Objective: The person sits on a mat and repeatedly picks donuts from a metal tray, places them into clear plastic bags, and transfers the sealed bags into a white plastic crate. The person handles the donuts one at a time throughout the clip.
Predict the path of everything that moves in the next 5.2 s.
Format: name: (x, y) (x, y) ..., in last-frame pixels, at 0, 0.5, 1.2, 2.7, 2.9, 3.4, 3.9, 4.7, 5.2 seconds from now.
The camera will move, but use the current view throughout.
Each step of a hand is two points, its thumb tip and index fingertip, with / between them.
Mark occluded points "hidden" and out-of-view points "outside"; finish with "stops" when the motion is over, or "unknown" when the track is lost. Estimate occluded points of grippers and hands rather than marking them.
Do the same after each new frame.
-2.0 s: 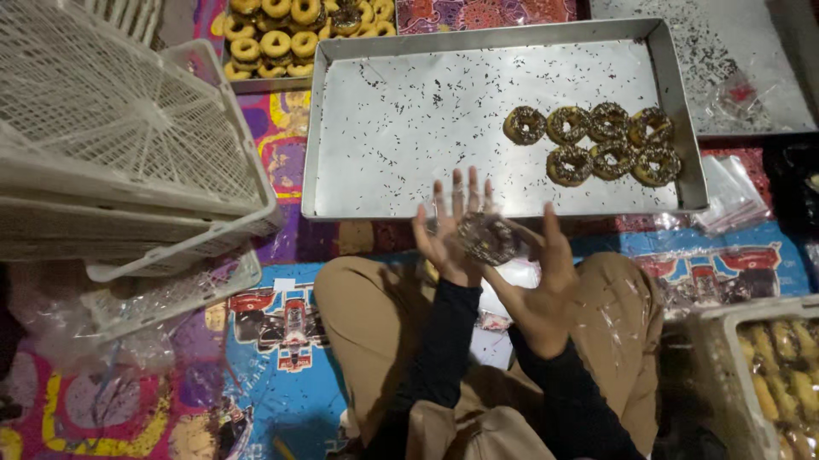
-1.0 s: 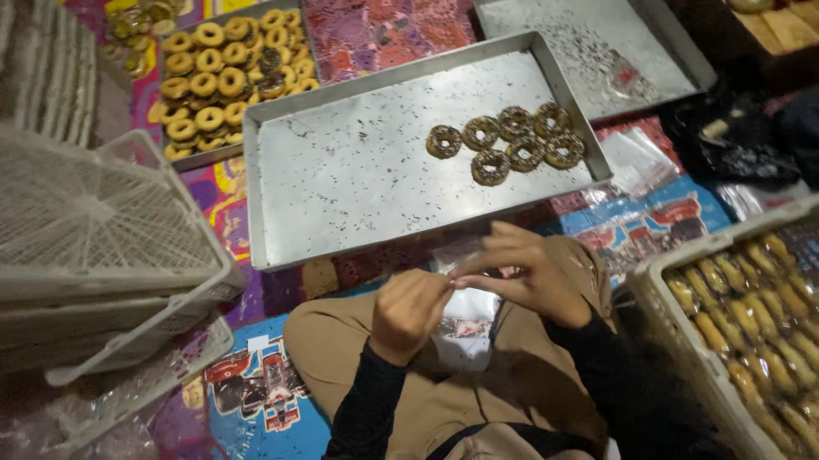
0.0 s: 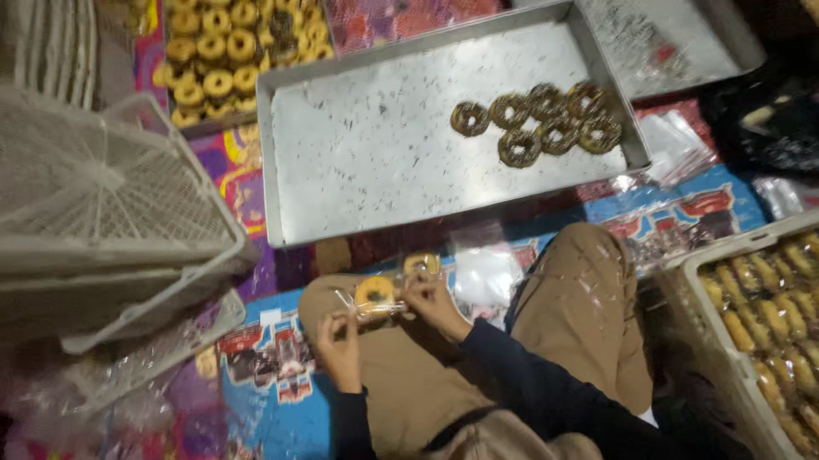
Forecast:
chocolate sprinkle donut: (375, 296) (428, 267) (698, 319) hidden hidden hidden hidden hidden hidden
bagged donuts: (421, 267) (427, 273) (717, 293) hidden hidden hidden hidden hidden hidden
chocolate sprinkle donut: (470, 119) (470, 119) (470, 119) (470, 119) (470, 119) (470, 119) (470, 119) (435, 168) (381, 228)
clear plastic bag: (375, 299) (425, 267) (698, 319) hidden hidden hidden hidden hidden hidden
clear plastic bag: hidden hidden hidden (480, 267) (475, 264) (466, 262) (503, 278) (360, 199) (377, 232)
left hand: (354, 308)/(350, 313) (414, 260)/(390, 252) (551, 310)/(536, 253) (422, 321)/(413, 298) (472, 336)/(474, 326) (483, 291)/(453, 268) (523, 283)/(526, 270) (322, 204)/(344, 188) (356, 233)/(345, 190)
right hand: (402, 295)/(407, 304) (423, 262)/(440, 250) (696, 335)/(717, 294) (492, 260)/(490, 248) (485, 264)/(484, 255) (474, 260)/(473, 254) (512, 285)/(496, 261) (438, 189)/(450, 120) (410, 252)/(424, 179)

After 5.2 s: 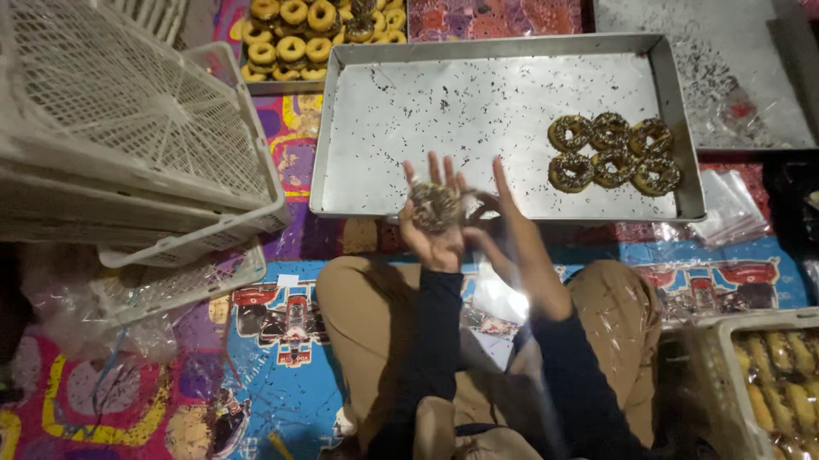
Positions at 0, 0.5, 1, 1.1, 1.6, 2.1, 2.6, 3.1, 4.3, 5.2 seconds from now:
chocolate sprinkle donut: (435, 206) (523, 321) (529, 299) (504, 307) (461, 326) (416, 298) (444, 261) stops
chocolate sprinkle donut: (571, 171) (571, 171) (571, 171) (571, 171) (571, 171) (571, 171) (571, 171) (571, 171) (486, 232) (504, 291)
clear plastic bag: (435, 207) (528, 312) (539, 278) (517, 296) (461, 312) (414, 298) (446, 260) stops
clear plastic bag: hidden hidden hidden hidden hidden (517, 271) (501, 270) (525, 252) (488, 243) (521, 286)
left hand: (410, 205)/(407, 163) (519, 257)/(517, 241) (518, 281)/(525, 259) (506, 295)/(514, 273) (427, 274)/(425, 267) (395, 298)/(387, 302) (485, 267)/(464, 255) (488, 257)/(502, 223) (464, 235)/(451, 201) (509, 296)/(511, 283)
right hand: (464, 233)/(496, 164) (555, 285)/(555, 222) (528, 294)/(532, 285) (525, 301)/(524, 297) (467, 302)/(469, 291) (466, 293)/(475, 296) (507, 283)/(505, 284) (508, 301)/(523, 258) (494, 252)/(526, 197) (526, 296)/(528, 268)

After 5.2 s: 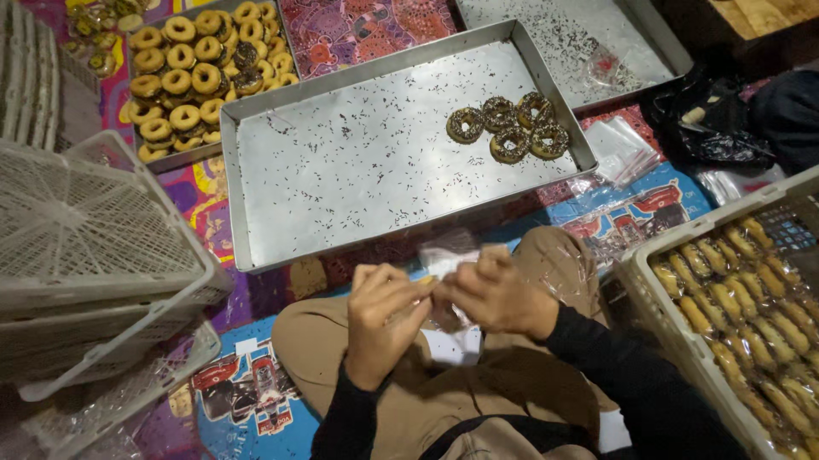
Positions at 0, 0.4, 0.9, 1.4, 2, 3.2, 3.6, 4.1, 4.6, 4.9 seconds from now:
chocolate sprinkle donut: (435, 291) (391, 327) (347, 311) (373, 306) (386, 281) stops
chocolate sprinkle donut: (465, 125) (465, 125) (465, 125) (465, 125) (465, 125) (399, 223) (355, 239) (443, 297) (404, 271) (409, 274)
clear plastic bag: (438, 284) (391, 321) (348, 311) (374, 308) (386, 281) stops
clear plastic bag: hidden hidden hidden (454, 290) (465, 287) (373, 238) (355, 245) (442, 291) (427, 282) (427, 283)
left hand: (433, 296)/(430, 283) (380, 296)/(380, 296) (319, 301)/(316, 313) (358, 309)/(349, 316) (464, 273)/(469, 274) (329, 226)/(344, 214) (350, 240)/(324, 214) (423, 275)/(415, 266) (417, 295)/(411, 278) (413, 294)/(404, 279)
right hand: (457, 289)/(447, 264) (469, 313)/(450, 245) (370, 288)/(375, 293) (454, 295)/(459, 282) (477, 292)/(464, 276) (406, 257)/(441, 172) (389, 261)/(402, 192) (452, 254)/(432, 213) (441, 288)/(427, 269) (434, 298)/(431, 287)

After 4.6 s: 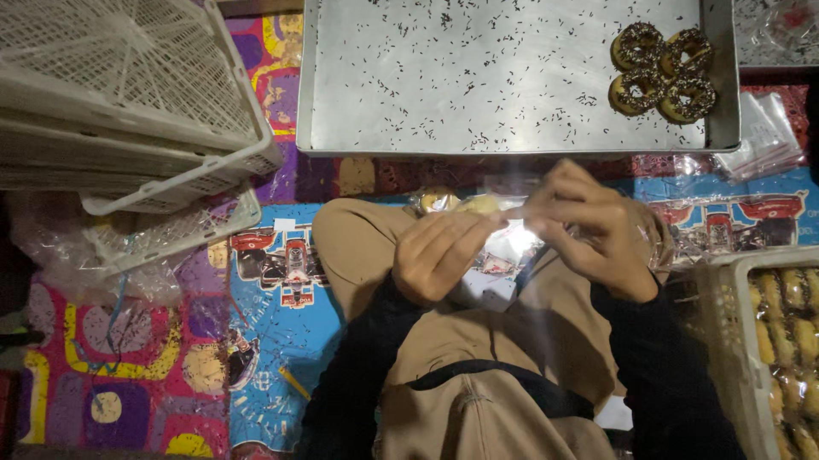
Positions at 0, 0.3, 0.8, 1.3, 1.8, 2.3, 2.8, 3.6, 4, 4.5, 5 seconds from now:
chocolate sprinkle donut: (436, 203) (436, 203) (436, 203) (436, 203) (436, 203) (439, 202) outside hidden hidden hidden hidden
chocolate sprinkle donut: (484, 210) (486, 215) (475, 227) (424, 241) (408, 257) (436, 202) outside hidden hidden hidden hidden
clear plastic bag: (436, 203) (436, 203) (436, 203) (436, 203) (436, 203) (439, 202) outside hidden hidden hidden hidden
clear plastic bag: (502, 227) (499, 228) (489, 234) (423, 229) (407, 255) (439, 198) outside hidden hidden hidden hidden
clear plastic bag: hidden hidden hidden hidden hidden hidden hidden hidden (526, 227) (506, 213) (545, 222)
left hand: (485, 238)/(487, 219) (482, 236)/(482, 218) (468, 251)/(470, 241) (411, 192)/(414, 192) (392, 252)/(384, 256) (441, 190)/(428, 197) (703, 313)/(717, 270) (531, 187)/(535, 180) (437, 224)/(445, 211) (454, 233)/(460, 222) (542, 204)/(543, 203)
right hand: (514, 238)/(506, 213) (498, 244)/(499, 232) (495, 266)/(491, 254) (524, 218)/(511, 166) (426, 257)/(435, 248) (438, 196)/(464, 198) outside outside (550, 239)/(549, 233) (510, 206)/(512, 203) (545, 239)/(535, 217)

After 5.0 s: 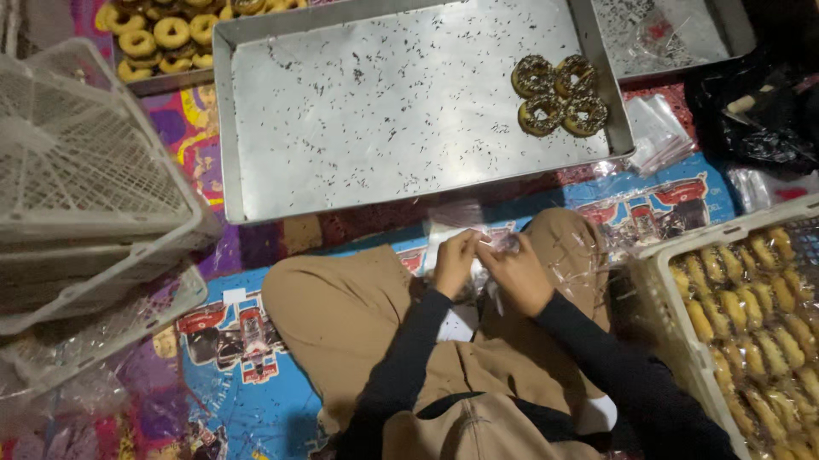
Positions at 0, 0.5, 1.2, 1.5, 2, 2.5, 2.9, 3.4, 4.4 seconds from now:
chocolate sprinkle donut: (540, 115) (540, 115) (535, 115) (478, 191) (407, 229) (468, 260) (429, 369) (384, 262) (394, 248)
clear plastic bag: (489, 249) (491, 252) (379, 199) (396, 187) (401, 230) (468, 278) (435, 337) (387, 254) (394, 249)
left hand: (483, 234)/(484, 231) (489, 237)/(494, 238) (348, 191)/(363, 183) (361, 187)/(376, 174) (396, 233)/(375, 201) (457, 287)/(447, 281) (444, 329)/(442, 322) (357, 246)/(354, 246) (471, 236)/(472, 237)
right hand: (493, 265)/(479, 246) (506, 261)/(493, 232) (543, 134)/(542, 73) (488, 206)/(518, 128) (439, 245)/(452, 197) (488, 279)/(471, 252) (501, 252)/(503, 240) (406, 242)/(411, 246) (483, 259)/(476, 251)

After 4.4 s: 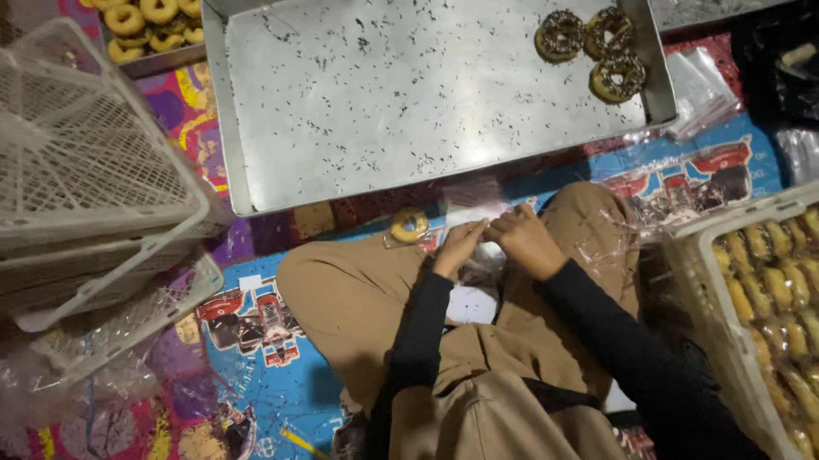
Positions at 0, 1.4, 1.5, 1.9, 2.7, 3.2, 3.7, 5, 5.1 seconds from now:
chocolate sprinkle donut: (559, 36) (451, 200) (426, 197) (482, 243) (432, 296) (369, 252) (405, 227) hidden hidden
chocolate sprinkle donut: (617, 77) (617, 77) (617, 77) (617, 77) (617, 77) (617, 77) (617, 77) (581, 86) (539, 118)
clear plastic bag: (481, 249) (438, 194) (424, 205) (475, 244) (438, 320) (369, 254) (405, 228) hidden hidden
clear plastic bag: hidden hidden hidden hidden hidden (474, 238) (464, 229) (398, 173) (406, 165)
left hand: (486, 218)/(488, 219) (384, 182)/(401, 165) (385, 193)/(393, 166) (407, 224)/(397, 191) (425, 316)/(414, 309) (344, 271)/(337, 274) (388, 227)/(377, 224) (356, 179)/(378, 160) (361, 169)/(382, 148)
right hand: (499, 243)/(492, 234) (449, 225)/(511, 135) (436, 229)/(483, 143) (459, 261)/(454, 194) (536, 220)/(540, 189) (399, 254)/(400, 263) (477, 226)/(477, 213) (578, 118)/(597, 29) (539, 157)/(585, 53)

